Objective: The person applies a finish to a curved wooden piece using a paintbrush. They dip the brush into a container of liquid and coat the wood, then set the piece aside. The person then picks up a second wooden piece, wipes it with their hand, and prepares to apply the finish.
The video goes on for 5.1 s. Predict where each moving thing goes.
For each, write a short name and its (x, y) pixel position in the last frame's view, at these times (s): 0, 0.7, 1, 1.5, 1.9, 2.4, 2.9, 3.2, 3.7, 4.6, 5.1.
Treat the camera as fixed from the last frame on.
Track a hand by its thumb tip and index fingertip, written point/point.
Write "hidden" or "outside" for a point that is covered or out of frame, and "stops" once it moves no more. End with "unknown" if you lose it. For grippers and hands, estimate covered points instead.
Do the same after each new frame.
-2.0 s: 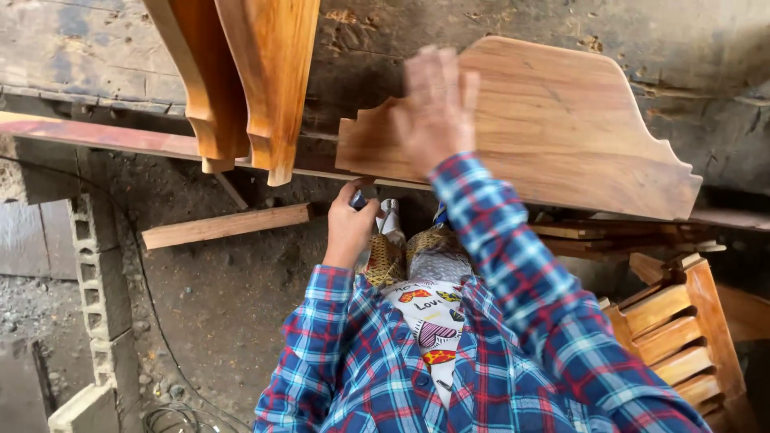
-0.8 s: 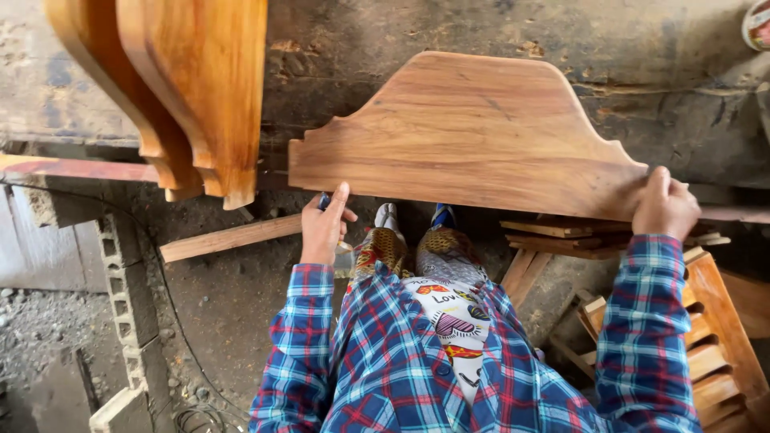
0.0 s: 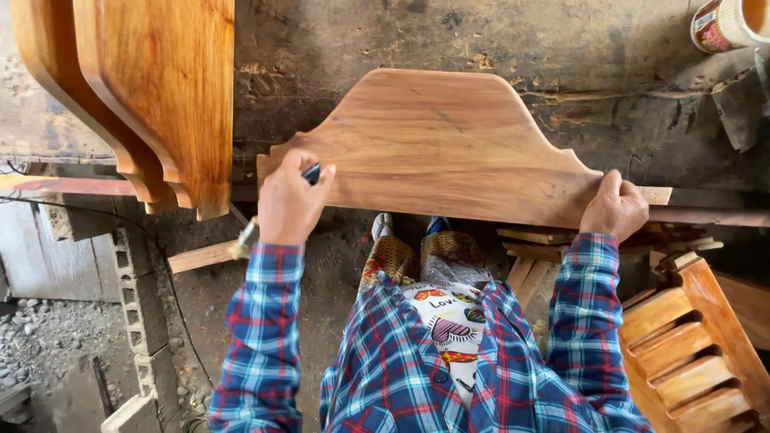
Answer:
unfinished curved wooden panel: (436, 150) (434, 160) (431, 167) (460, 174) (480, 123) (473, 108) (484, 109) (470, 103) (473, 98) (486, 99) (474, 91)
paintbrush with yellow and blue handle: (271, 212) (275, 107) (292, 108) (302, 85) (306, 30) (301, 60) (292, 79) (270, 119) (249, 175) (201, 273) (230, 237)
left hand: (332, 169)/(316, 169) (369, 143)/(352, 100) (373, 152)/(373, 115) (387, 148)/(385, 121) (385, 85)/(401, 74) (388, 105)/(402, 72) (387, 103)/(407, 54) (353, 99)/(356, 53) (306, 150)/(304, 120) (236, 239)/(238, 222) (204, 221)/(235, 205)
right hand: (618, 178)/(607, 206) (638, 193)/(625, 223) (620, 197)/(605, 215) (689, 198)/(653, 223) (688, 152)/(641, 174) (612, 101)/(587, 76) (630, 134)/(610, 141) (614, 112)/(576, 100) (351, 64)/(388, 63) (318, 89)/(319, 58) (494, 149)/(551, 83)

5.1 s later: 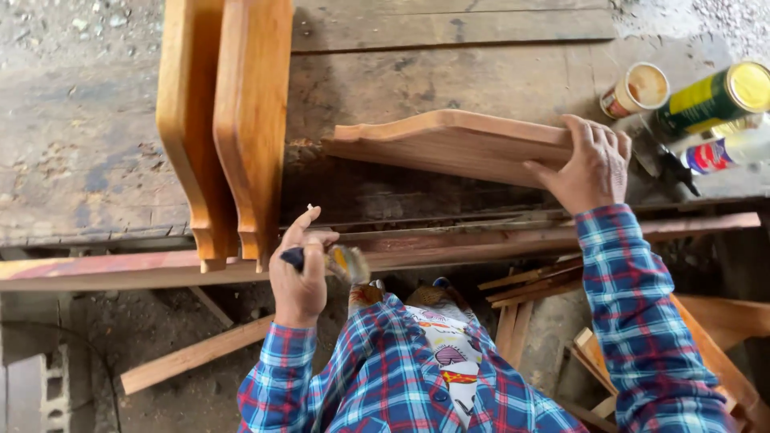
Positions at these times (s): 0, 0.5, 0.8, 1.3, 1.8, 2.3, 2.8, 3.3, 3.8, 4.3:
paintbrush with yellow and blue handle: (331, 260) (365, 264) (373, 286) (391, 286) (365, 288) (346, 308) (346, 273) (402, 247) (458, 253) (458, 279)
left hand: (313, 244)/(332, 232) (326, 248)/(343, 232) (332, 280)/(350, 261) (343, 288)/(374, 284) (320, 293)/(354, 285) (300, 309)/(332, 302) (328, 270)/(323, 279) (369, 244)/(375, 243) (438, 257)/(436, 256) (451, 284)/(439, 276)
right hand: (527, 171)/(561, 121) (634, 111)/(697, 64) (504, 125)/(505, 78) (512, 52)/outside (422, 106)/(419, 60) (381, 160)/(392, 111) (500, 74)/(505, 10) (592, 162)/(583, 149) (643, 183)/(662, 170) (600, 120)/(666, 100)

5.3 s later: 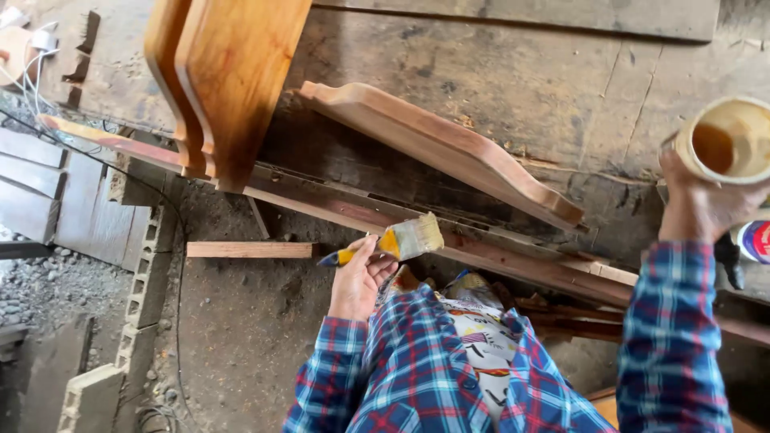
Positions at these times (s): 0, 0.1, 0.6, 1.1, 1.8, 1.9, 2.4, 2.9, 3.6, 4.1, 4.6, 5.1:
paintbrush with yellow and blue handle: (385, 244) (382, 237) (318, 197) (272, 247) (276, 242) (276, 241) (273, 250) (300, 265) (313, 263) (310, 264) (334, 283) (336, 308)
plastic cup of wood finish: (722, 147) (725, 169) (520, 262) (350, 263) (304, 259) (304, 259) (316, 263) (333, 271) (346, 274) (353, 278) (364, 293) (383, 310)
left hand: (372, 243)/(375, 239) (371, 232)/(373, 231) (306, 184)/(309, 185) (289, 245)/(287, 237) (286, 244)/(286, 239) (286, 244)/(285, 239) (294, 258)/(293, 250) (317, 271)/(316, 264) (329, 269)/(326, 260) (329, 269)/(318, 264) (345, 294)/(346, 287) (353, 326)/(355, 322)
right hand: (767, 160)/(739, 135) (732, 172)/(751, 153) (478, 266)/(564, 233) (345, 269)/(384, 234) (325, 272)/(339, 242) (325, 271)/(340, 243) (327, 268)/(353, 248) (337, 274)/(369, 257) (337, 279)/(381, 261) (342, 289)/(388, 266) (348, 297)/(394, 283) (361, 311)/(415, 306)

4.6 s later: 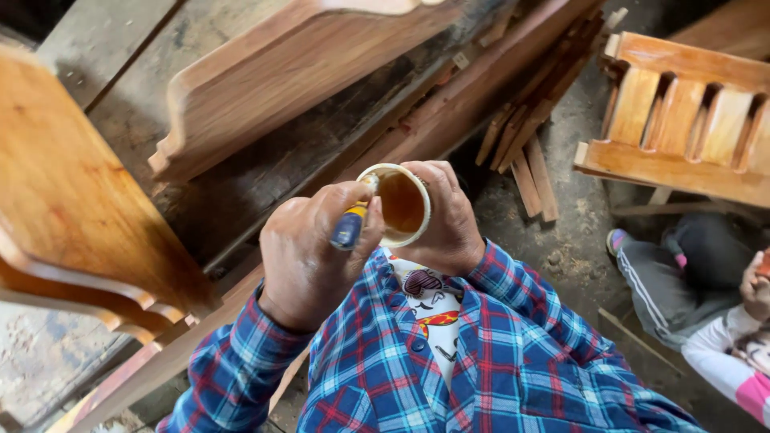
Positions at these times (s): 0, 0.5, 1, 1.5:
paintbrush with yellow and blue handle: (359, 209) (384, 214) (350, 226) (303, 221)
plastic cup of wood finish: (392, 206) (419, 197) (399, 197) (364, 194)
left hand: (377, 206)/(370, 197) (414, 210)/(410, 202) (369, 217)/(359, 209) (307, 211)/(300, 210)
right hand: (389, 237)/(402, 172) (410, 231)/(437, 165) (394, 226)/(411, 164) (360, 229)/(365, 161)

